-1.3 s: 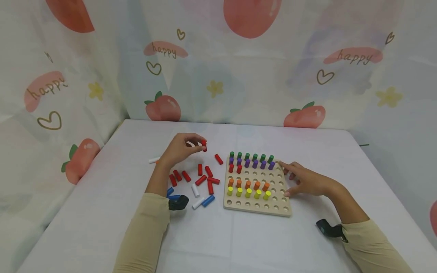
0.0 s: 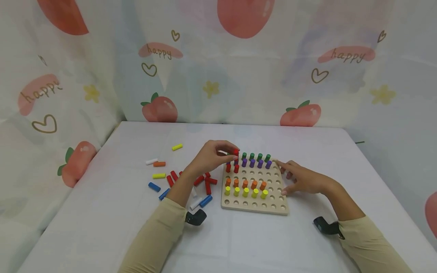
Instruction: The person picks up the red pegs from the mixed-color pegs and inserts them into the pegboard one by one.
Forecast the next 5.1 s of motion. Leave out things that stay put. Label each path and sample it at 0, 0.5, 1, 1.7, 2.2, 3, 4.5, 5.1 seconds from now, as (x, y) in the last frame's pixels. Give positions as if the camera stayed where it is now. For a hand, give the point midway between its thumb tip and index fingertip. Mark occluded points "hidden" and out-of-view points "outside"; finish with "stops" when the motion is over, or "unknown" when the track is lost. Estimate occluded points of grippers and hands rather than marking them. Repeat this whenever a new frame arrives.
red peg: (236, 154) (241, 156) (242, 159) (242, 162) (244, 165) (245, 167) stops
left hand: (245, 154) (251, 156) (252, 160) (251, 163) (252, 166) (254, 168) (253, 169) (251, 165)

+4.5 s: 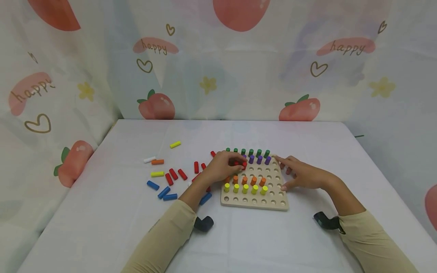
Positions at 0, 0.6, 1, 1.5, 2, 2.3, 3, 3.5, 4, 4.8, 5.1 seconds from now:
red peg: (213, 154) (213, 154) (213, 154) (213, 154) (213, 154) (213, 157) (200, 158) (196, 155) (194, 156) (195, 155) (192, 153)
left hand: (253, 165) (250, 162) (244, 157) (235, 150) (230, 152) (225, 150) (210, 151) (202, 150) (199, 154) (200, 152) (200, 148)

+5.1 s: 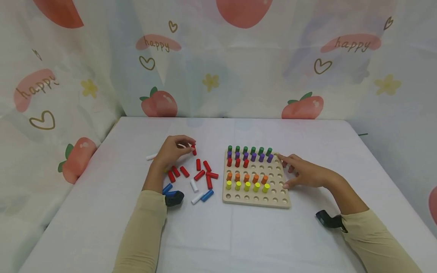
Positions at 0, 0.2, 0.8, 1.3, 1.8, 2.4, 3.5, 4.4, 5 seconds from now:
red peg: (194, 150) (194, 150) (195, 150) (197, 147) (204, 143) (215, 144) (239, 147) (242, 151) (247, 154)
left hand: (202, 146) (202, 146) (203, 149) (206, 146) (213, 142) (224, 143) (248, 148) (252, 152) (257, 155)

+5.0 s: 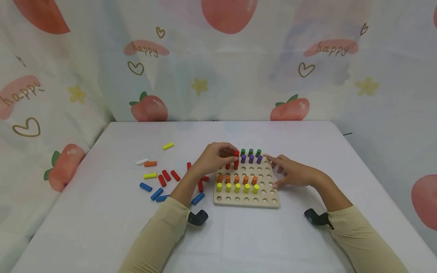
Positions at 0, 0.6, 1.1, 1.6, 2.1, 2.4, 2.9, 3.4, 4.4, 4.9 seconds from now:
red peg: (236, 155) (241, 156) (243, 158) (244, 161) (245, 161) (244, 162) stops
left hand: (246, 156) (250, 158) (252, 159) (254, 162) (254, 163) (253, 163) (253, 163) (253, 164) (253, 164) (247, 163)

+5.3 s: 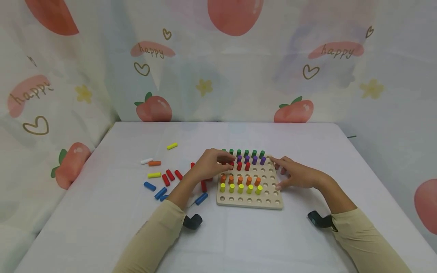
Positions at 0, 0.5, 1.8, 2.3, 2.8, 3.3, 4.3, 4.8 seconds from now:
red peg: (193, 165) hidden (187, 171) stops
left hand: (242, 163) (230, 164) (203, 164) (193, 167) (188, 167) (185, 167) (184, 169) (183, 165)

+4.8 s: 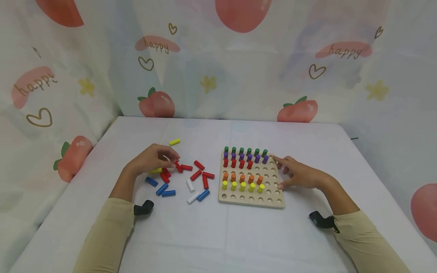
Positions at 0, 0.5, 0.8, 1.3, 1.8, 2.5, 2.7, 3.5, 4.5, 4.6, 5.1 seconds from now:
red peg: (179, 167) (177, 167) (176, 166) (178, 164) (186, 155) (208, 151) (214, 152) (229, 155) (245, 160) (246, 160) (251, 159)
left hand: (185, 162) (187, 164) (186, 166) (187, 165) (195, 156) (218, 152) (223, 153) (238, 155) (254, 160) (255, 160) (260, 160)

